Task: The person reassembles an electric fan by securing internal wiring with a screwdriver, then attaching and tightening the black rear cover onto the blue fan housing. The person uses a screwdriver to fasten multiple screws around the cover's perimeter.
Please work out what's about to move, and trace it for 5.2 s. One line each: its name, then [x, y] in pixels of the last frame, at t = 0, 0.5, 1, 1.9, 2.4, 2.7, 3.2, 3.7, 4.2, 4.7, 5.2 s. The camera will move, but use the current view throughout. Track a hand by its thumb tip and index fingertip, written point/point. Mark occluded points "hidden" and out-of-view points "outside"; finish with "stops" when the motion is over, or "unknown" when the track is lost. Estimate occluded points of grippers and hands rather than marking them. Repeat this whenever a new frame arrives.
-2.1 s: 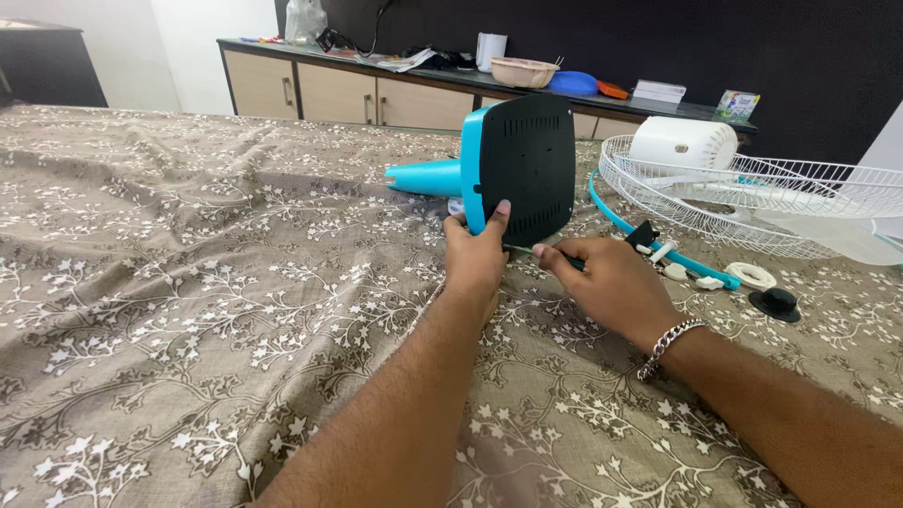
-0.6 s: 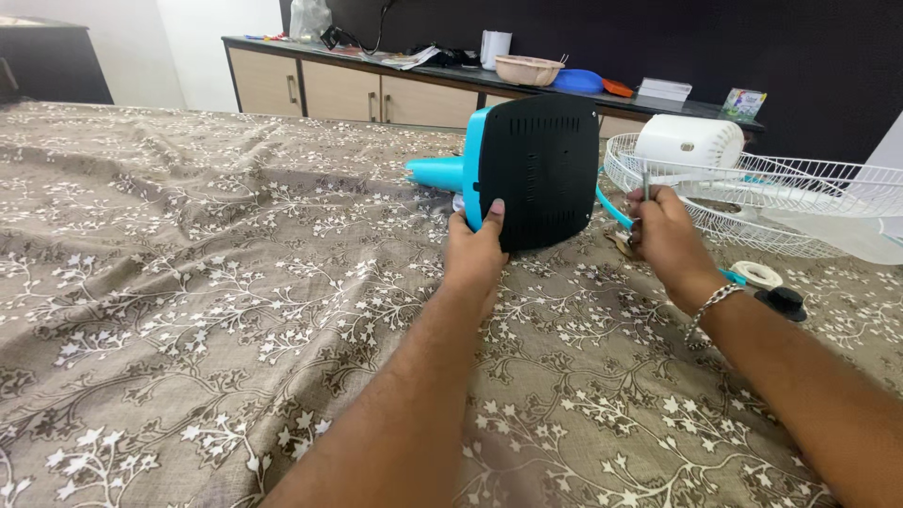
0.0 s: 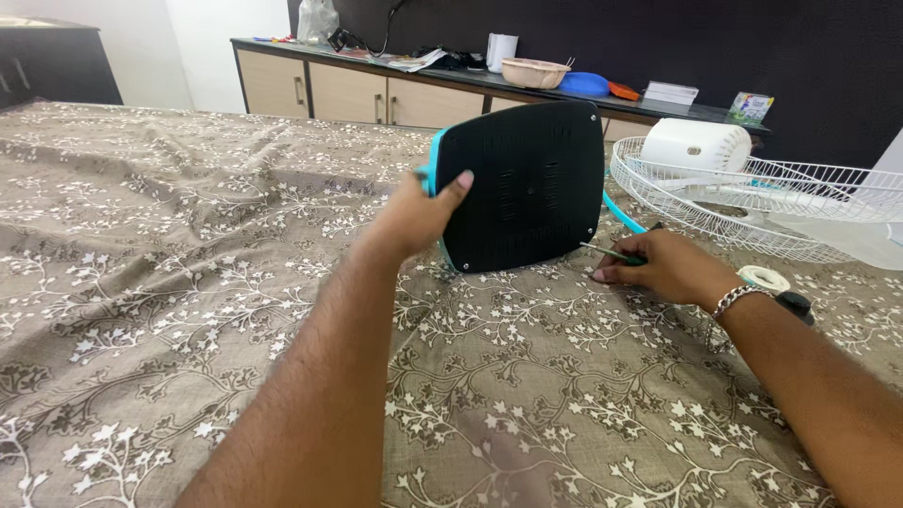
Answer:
blue fan base with black cover: [521, 188] [522, 189] [494, 117] [476, 131] [434, 169] [461, 153] stops
green-handled screwdriver: [615, 254] [602, 258] [600, 247] [601, 233] [587, 236] [585, 233] [578, 232] [577, 226] [573, 234] stops
left hand: [464, 178]/[418, 174] [479, 148]/[460, 117] [422, 155]/[394, 151] [534, 209]/[500, 209] [525, 214]/[521, 216] [531, 224]/[526, 226] [537, 226]/[533, 228] [539, 230]/[530, 225] [539, 230]/[536, 228] stops
right hand: [596, 280]/[606, 277] [597, 277]/[612, 276] [592, 259]/[601, 260] [579, 225]/[570, 229] [568, 233]/[560, 236] [567, 234]/[559, 234] [559, 237]/[554, 242] [560, 239]/[558, 238] [556, 240]/[564, 242] stops

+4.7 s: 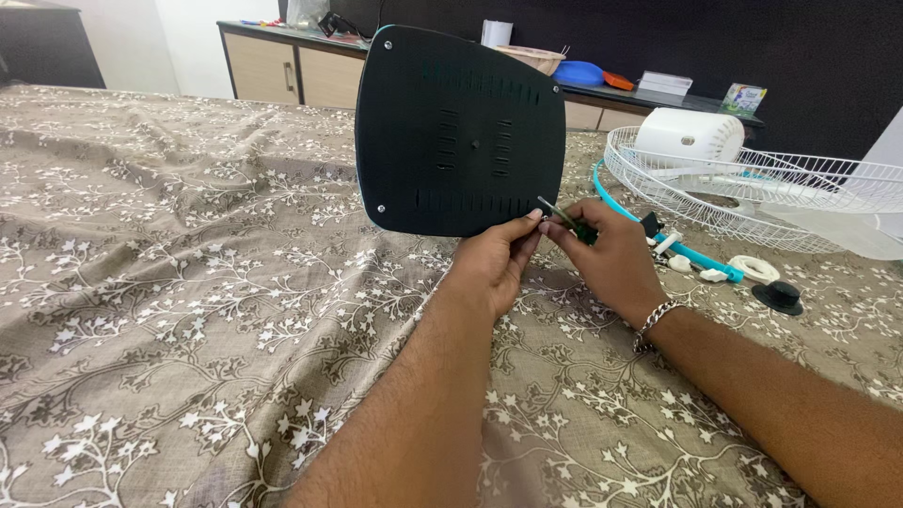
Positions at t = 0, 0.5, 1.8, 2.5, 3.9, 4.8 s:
blue fan base with black cover: [457, 134] [460, 135] [462, 133] [457, 132] [433, 139] [451, 135]
green-handled screwdriver: [567, 220] [566, 219] [565, 218] [578, 209] [569, 230] [566, 241]
small silver screw: [543, 220] [544, 221] [543, 220] [535, 222] [519, 214] [518, 227]
left hand: [533, 215]/[528, 214] [534, 215]/[531, 214] [531, 216]/[530, 217] [520, 204]/[503, 205] [504, 204]/[490, 213] [508, 222]/[501, 230]
right hand: [548, 232]/[559, 229] [550, 230]/[562, 224] [545, 230]/[557, 214] [564, 213]/[571, 205] [561, 236]/[561, 222] [568, 236]/[577, 241]

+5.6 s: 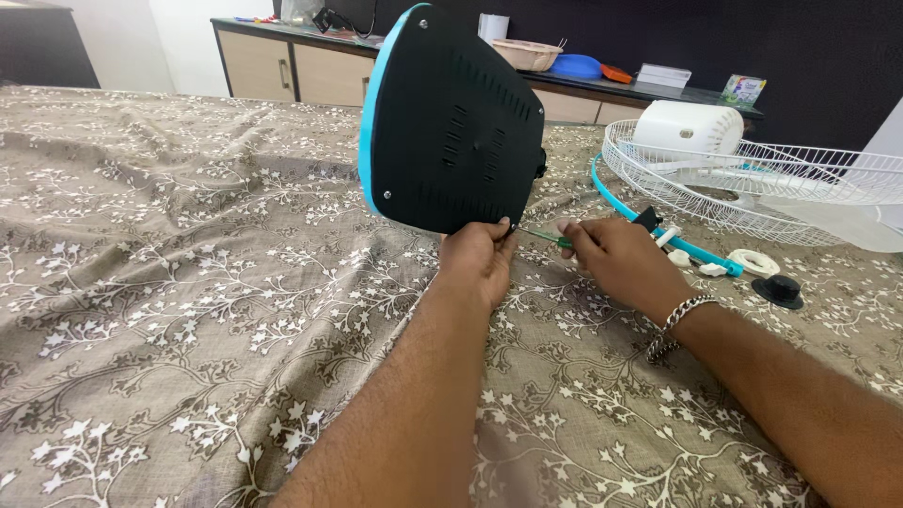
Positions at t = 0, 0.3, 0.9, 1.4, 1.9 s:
left hand: [506, 222]/[482, 217] [506, 227]/[464, 213] [505, 228]/[462, 205] stops
right hand: [565, 229]/[569, 253] [557, 240]/[570, 240] [556, 239]/[568, 243] stops

